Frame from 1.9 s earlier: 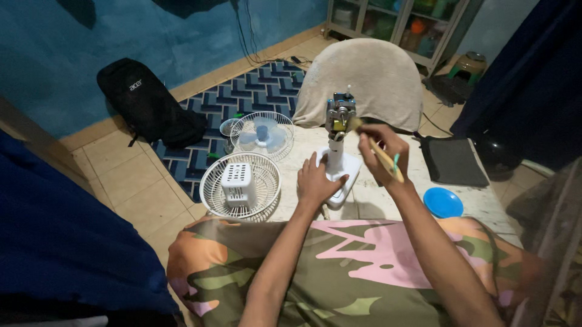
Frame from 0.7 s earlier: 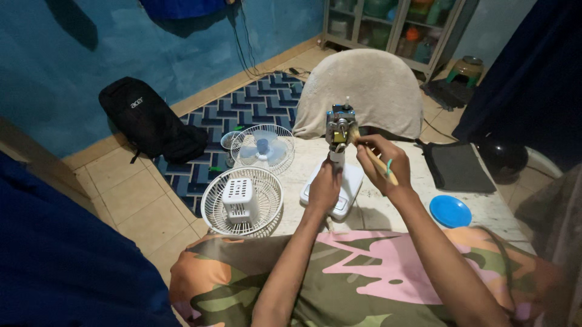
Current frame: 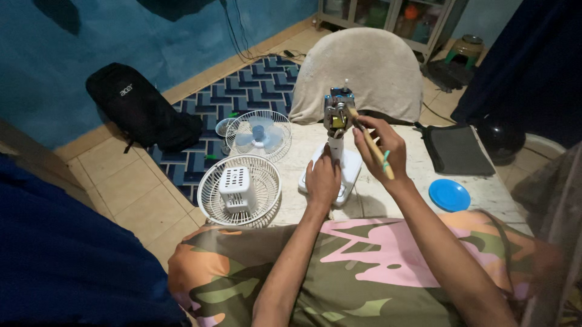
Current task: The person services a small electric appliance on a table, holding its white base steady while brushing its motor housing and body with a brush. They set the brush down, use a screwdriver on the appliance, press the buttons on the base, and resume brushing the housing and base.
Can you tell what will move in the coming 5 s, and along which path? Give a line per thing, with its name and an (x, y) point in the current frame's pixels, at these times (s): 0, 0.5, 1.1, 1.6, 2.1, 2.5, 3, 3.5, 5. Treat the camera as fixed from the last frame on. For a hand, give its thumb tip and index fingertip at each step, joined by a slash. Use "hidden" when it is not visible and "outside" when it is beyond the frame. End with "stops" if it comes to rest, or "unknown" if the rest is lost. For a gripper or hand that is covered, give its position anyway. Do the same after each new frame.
right hand: (356, 130)/(359, 117) (360, 133)/(361, 125) (352, 136)/(353, 128) (359, 126)/(363, 113) (353, 137)/(356, 130) (362, 127)/(364, 117) (350, 139)/(351, 131) (358, 127)/(362, 113) (357, 126)/(360, 117)

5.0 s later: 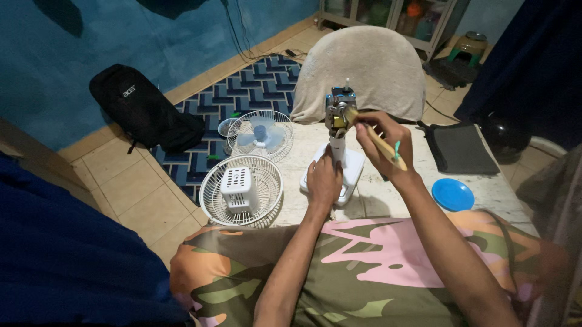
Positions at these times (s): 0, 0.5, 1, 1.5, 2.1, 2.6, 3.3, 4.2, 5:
wooden-handled paintbrush: (376, 139) (383, 140) (375, 143) (380, 141) (373, 149) (365, 152) stops
right hand: (359, 126)/(362, 117) (367, 123)/(372, 117) (362, 127)/(366, 122) (365, 127)/(372, 119) (353, 138)/(356, 129) (349, 145)/(352, 136) (345, 139)/(348, 128) stops

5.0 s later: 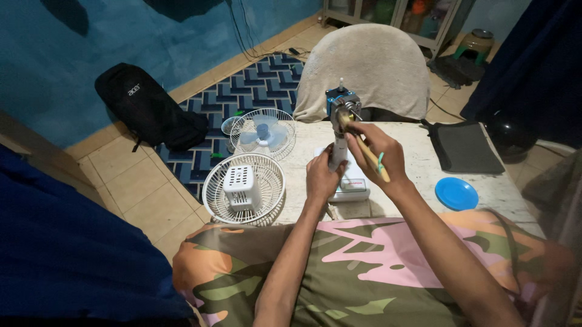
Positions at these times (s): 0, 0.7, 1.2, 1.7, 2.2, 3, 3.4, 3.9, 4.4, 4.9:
right hand: (348, 137)/(351, 124) (347, 137)/(350, 119) (344, 146)/(345, 133) (347, 142)/(348, 131) (356, 136)/(357, 126) (357, 138)/(356, 127) (362, 135)/(362, 127) (360, 136)/(360, 128) (350, 149)/(348, 143) (353, 141)/(354, 134)

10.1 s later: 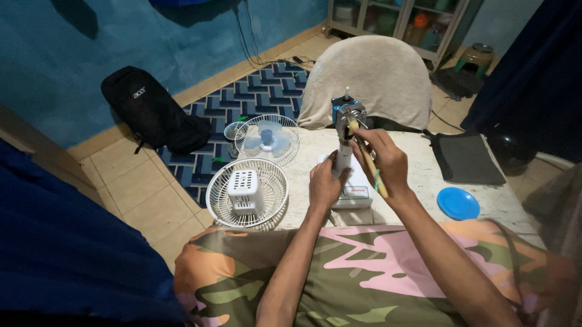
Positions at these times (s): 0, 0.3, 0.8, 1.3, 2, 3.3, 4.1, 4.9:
wooden-handled paintbrush: (367, 158) (373, 154) (403, 77) (385, 93) (391, 92) (368, 67) (400, 67) (400, 82)
right hand: (352, 144)/(356, 131) (348, 149)/(350, 134) (382, 93)/(377, 86) (374, 99)/(379, 91) (376, 99)/(382, 91) (350, 87)/(356, 89) (379, 77)/(380, 77) (381, 94)/(378, 92)

